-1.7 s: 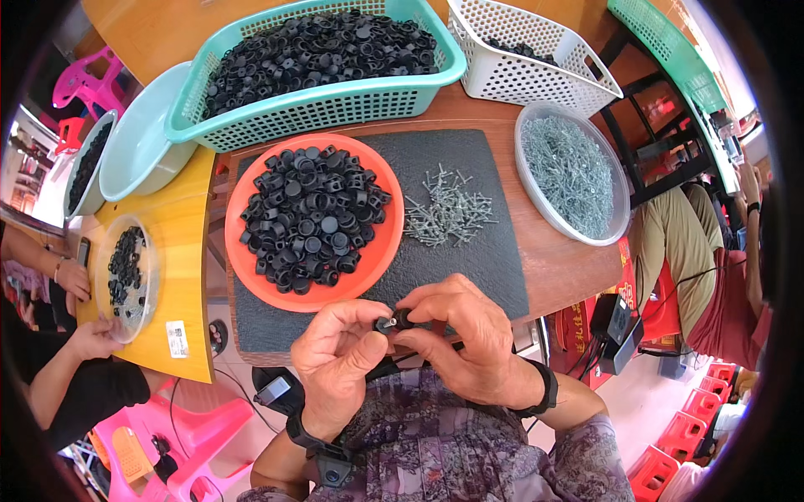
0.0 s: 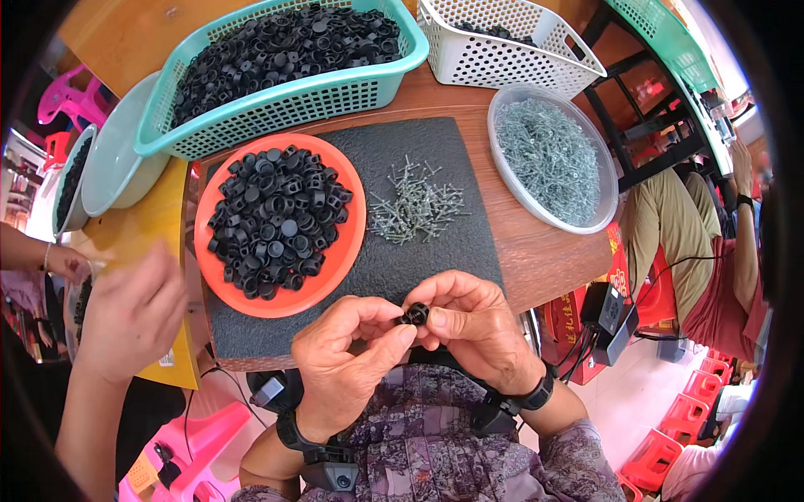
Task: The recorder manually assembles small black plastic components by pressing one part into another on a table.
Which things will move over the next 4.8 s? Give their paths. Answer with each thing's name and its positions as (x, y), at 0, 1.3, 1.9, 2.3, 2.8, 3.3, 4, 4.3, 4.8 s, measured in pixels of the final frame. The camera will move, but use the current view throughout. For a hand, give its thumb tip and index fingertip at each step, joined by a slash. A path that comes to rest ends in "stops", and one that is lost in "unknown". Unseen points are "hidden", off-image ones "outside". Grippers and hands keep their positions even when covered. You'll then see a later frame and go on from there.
black plastic cap: (417, 314) (427, 331) (437, 358) (438, 363) (438, 363) (438, 359) (445, 360) (446, 364) (439, 352)
left hand: (405, 331)/(397, 313) (434, 351)/(422, 309) (443, 378)/(430, 339) (446, 383)/(436, 344) (447, 384)/(435, 344) (445, 377)/(432, 341) (453, 377)/(442, 346) (450, 378)/(440, 347) (448, 367)/(433, 340)
right hand: (433, 315)/(417, 294) (442, 332)/(439, 317) (453, 357)/(450, 345) (454, 360)/(452, 348) (450, 361)/(450, 351) (451, 360)/(451, 351) (456, 360)/(457, 351) (459, 362)/(460, 353) (463, 355)/(460, 337)

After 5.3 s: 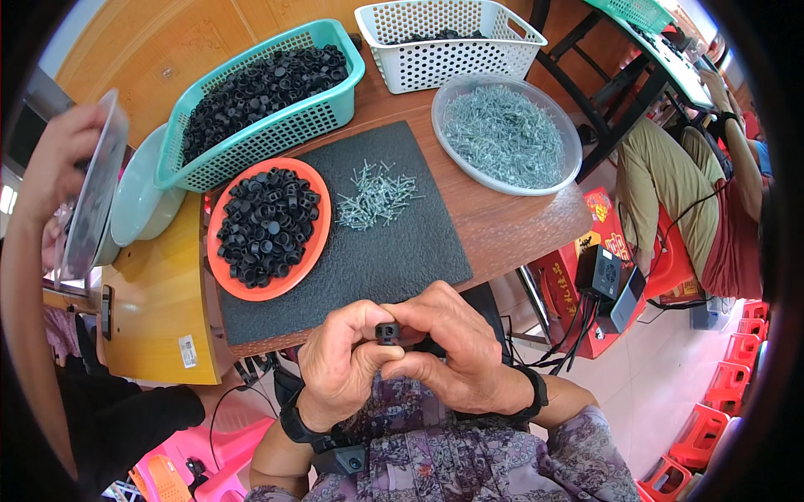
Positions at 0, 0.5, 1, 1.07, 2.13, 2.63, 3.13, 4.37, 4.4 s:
black plastic cap: (387, 333) (361, 316) (364, 317) (365, 317) (390, 315) (392, 325) (394, 331) (377, 320) (376, 320)
left hand: (405, 350)/(378, 315) (362, 333)/(365, 307) (366, 333)/(368, 309) (369, 334)/(367, 306) (403, 333)/(391, 304) (401, 337)/(395, 314) (400, 339)/(396, 321) (381, 335)/(372, 310) (380, 334)/(371, 310)
right hand: (385, 376)/(388, 312) (361, 372)/(372, 305) (368, 359)/(376, 308) (371, 359)/(375, 309) (400, 324)/(392, 287) (402, 337)/(390, 311) (406, 343)/(396, 316) (379, 356)/(381, 299) (378, 355)/(381, 299)

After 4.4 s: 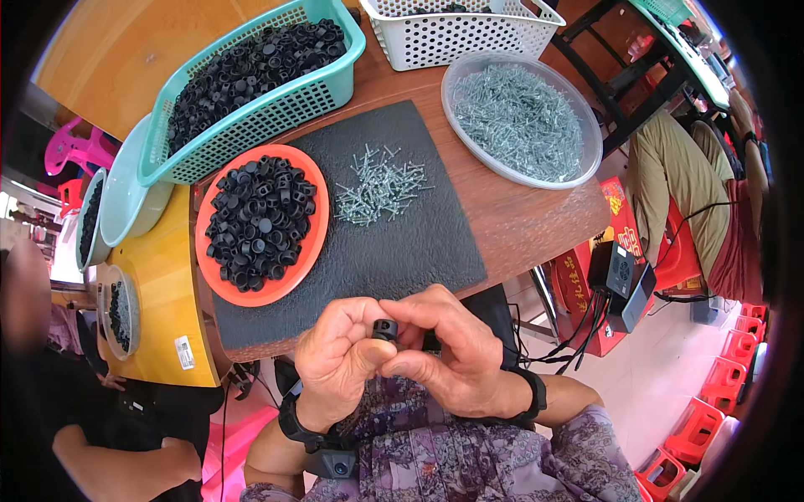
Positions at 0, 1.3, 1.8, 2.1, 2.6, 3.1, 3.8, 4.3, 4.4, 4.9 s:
black plastic cap: (384, 330) (384, 291) hidden hidden hidden hidden hidden hidden hidden hidden
left hand: (390, 350)/(378, 315) (370, 303)/(387, 294) (247, 269)/(244, 259) (254, 274)/(246, 266) (270, 262)/(266, 248) (281, 264)/(274, 263) (286, 258)/(288, 242) (281, 262)/(283, 245) (288, 267)/(285, 248) (298, 275)/(290, 256)
right hand: (386, 369)/(389, 307) (388, 301)/(383, 267) (481, 4)/outside (459, 345)/(420, 317) unknown

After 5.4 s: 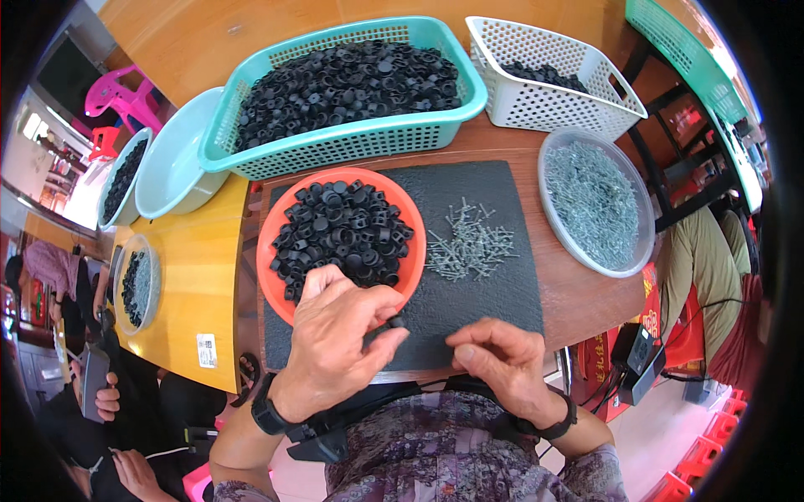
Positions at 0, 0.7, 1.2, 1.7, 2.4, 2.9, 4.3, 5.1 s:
black plastic cap: (394, 321) (453, 315) (456, 316) (462, 310) (442, 291) stops
small black plastic insert: hidden hidden hidden hidden hidden (447, 341) (444, 325) (438, 332)
left hand: (396, 334)/(397, 307) (449, 322)/(447, 301) (451, 317)/(447, 297) (448, 320)/(443, 300) (458, 333)/(452, 330) (436, 339)/(444, 323) (443, 328)/(440, 313) (431, 329)/(439, 324)
right hand: (457, 359)/(448, 346) (455, 336)/(465, 309) (452, 332)/(466, 308) (470, 327)/(485, 310) (463, 339)/(474, 321) (460, 352)/(466, 331) (463, 348)/(465, 322) (515, 262)/(521, 261)

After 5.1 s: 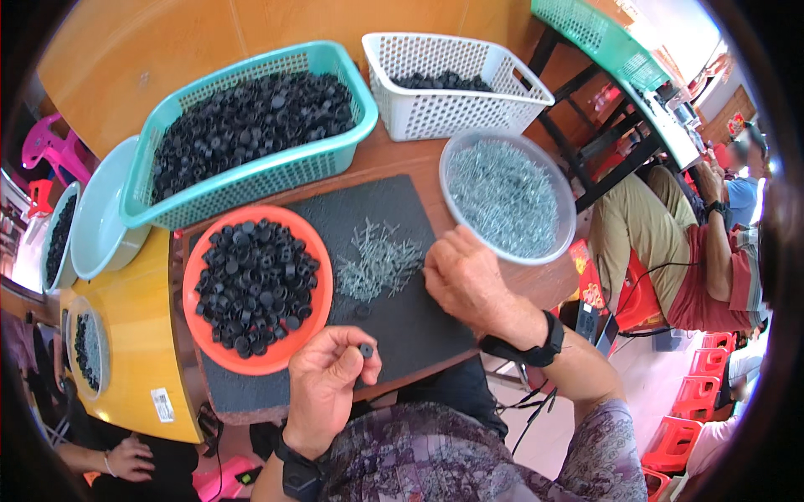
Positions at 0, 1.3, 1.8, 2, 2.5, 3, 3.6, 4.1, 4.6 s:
small black plastic insert: (366, 350) (382, 364) (378, 358) stops
left hand: (356, 348)/(366, 342) (370, 366)/(381, 351) (367, 359)/(378, 345) (369, 358)/(379, 344) (370, 357)/(380, 344) stops
right hand: (434, 269)/(440, 267) (399, 367)/(401, 352) (398, 361)/(402, 352) (398, 361)/(402, 352) (399, 360)/(403, 351) (400, 359)/(402, 348) (402, 359)/(403, 346) (400, 357)/(401, 345) (392, 360)/(396, 348)

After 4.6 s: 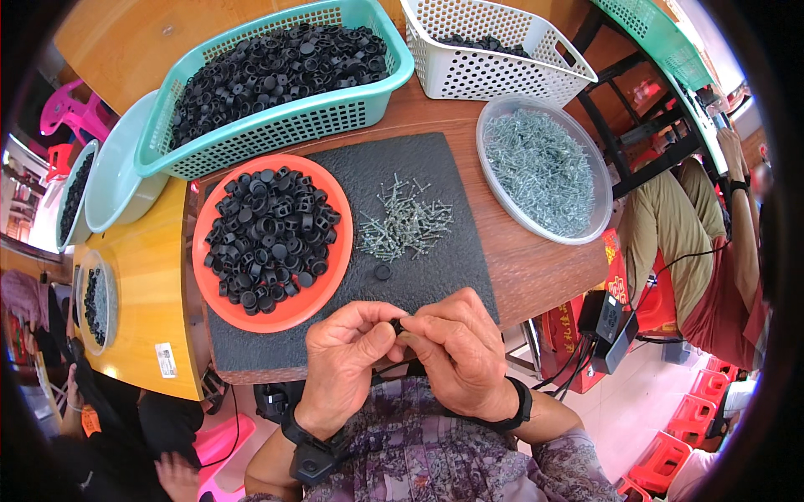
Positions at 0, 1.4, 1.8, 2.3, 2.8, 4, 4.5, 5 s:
black plastic cap: (382, 272) (406, 321) (408, 326) (408, 327) (414, 324) (422, 324) (417, 324) (413, 322)
small black plastic insert: (396, 326) (371, 321) (381, 321) (385, 321) (388, 324) (400, 329) (402, 325) hidden
small metal pin: hidden (382, 323) (391, 323) (395, 321) (400, 324) (413, 330) hidden hidden
left hand: (391, 326)/(398, 312) (362, 326)/(374, 309) (366, 323)/(384, 309) (373, 323)/(388, 308) (379, 326)/(387, 310) (401, 336)/(397, 317) (405, 332)/(397, 318) (410, 336)/(395, 315)
right hand: (407, 331)/(414, 319) (407, 335)/(412, 313) (408, 340)/(414, 315) (410, 342)/(412, 312) (419, 340)/(423, 308) (438, 325)/(422, 305) unknown

